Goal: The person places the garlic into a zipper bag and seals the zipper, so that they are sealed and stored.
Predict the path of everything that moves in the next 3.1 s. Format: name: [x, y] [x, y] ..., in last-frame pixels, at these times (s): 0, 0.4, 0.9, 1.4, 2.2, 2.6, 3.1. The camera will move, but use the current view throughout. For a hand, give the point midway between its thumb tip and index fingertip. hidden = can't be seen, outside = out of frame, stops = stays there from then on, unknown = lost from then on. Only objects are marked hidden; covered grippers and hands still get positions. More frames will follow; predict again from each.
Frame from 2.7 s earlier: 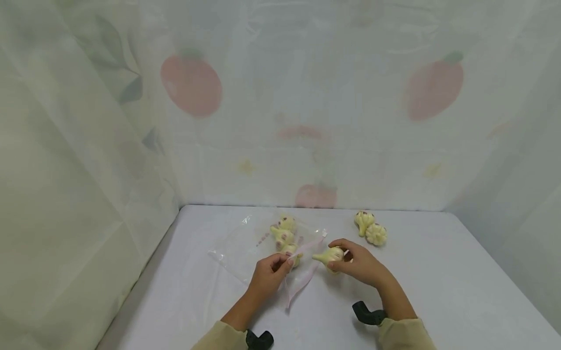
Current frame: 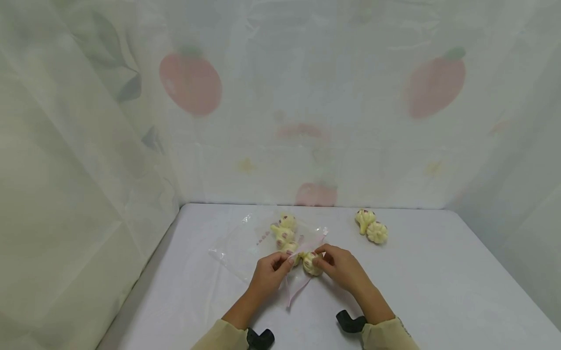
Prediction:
garlic bulb: [312, 263] [312, 263] [312, 263] [310, 259] [312, 254] [312, 253] [306, 241]

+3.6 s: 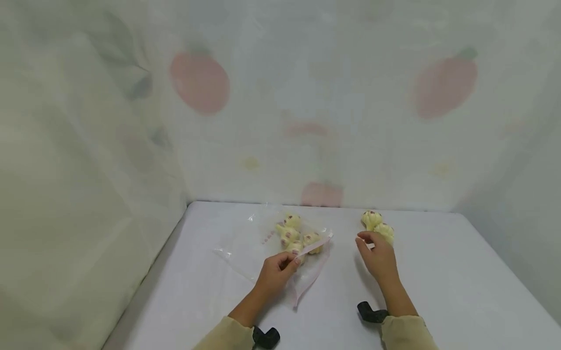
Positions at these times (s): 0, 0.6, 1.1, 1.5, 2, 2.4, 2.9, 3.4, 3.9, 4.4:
garlic bulb: [385, 232] [379, 235] [364, 249] [351, 250] [344, 251] [347, 254] [349, 253] [352, 250] [348, 246] [326, 257]
right hand: [352, 238] [371, 235] [357, 243] [346, 242] [340, 244] [335, 254] [338, 250] [342, 247] [339, 240] [318, 256]

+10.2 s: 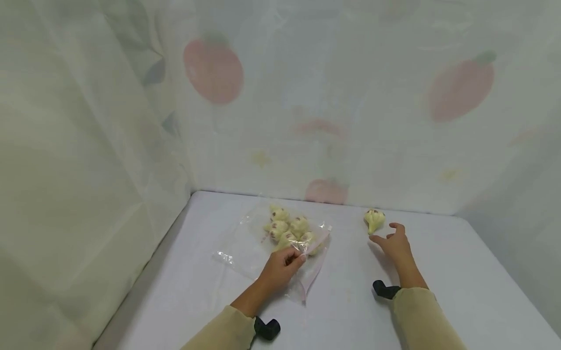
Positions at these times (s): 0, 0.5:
right hand: [377, 232] [374, 221]

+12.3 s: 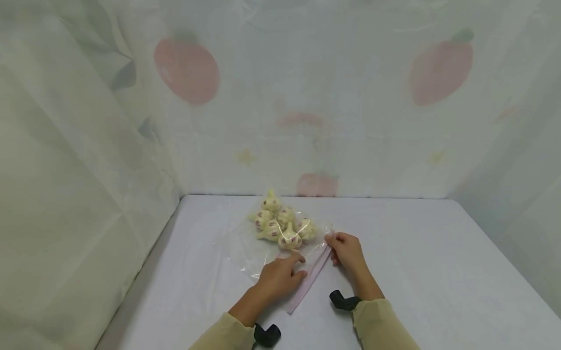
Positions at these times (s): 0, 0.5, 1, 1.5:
left hand: [300, 269] [310, 279] [308, 285] [307, 288]
right hand: [321, 242] [325, 235] [326, 232] [327, 226]

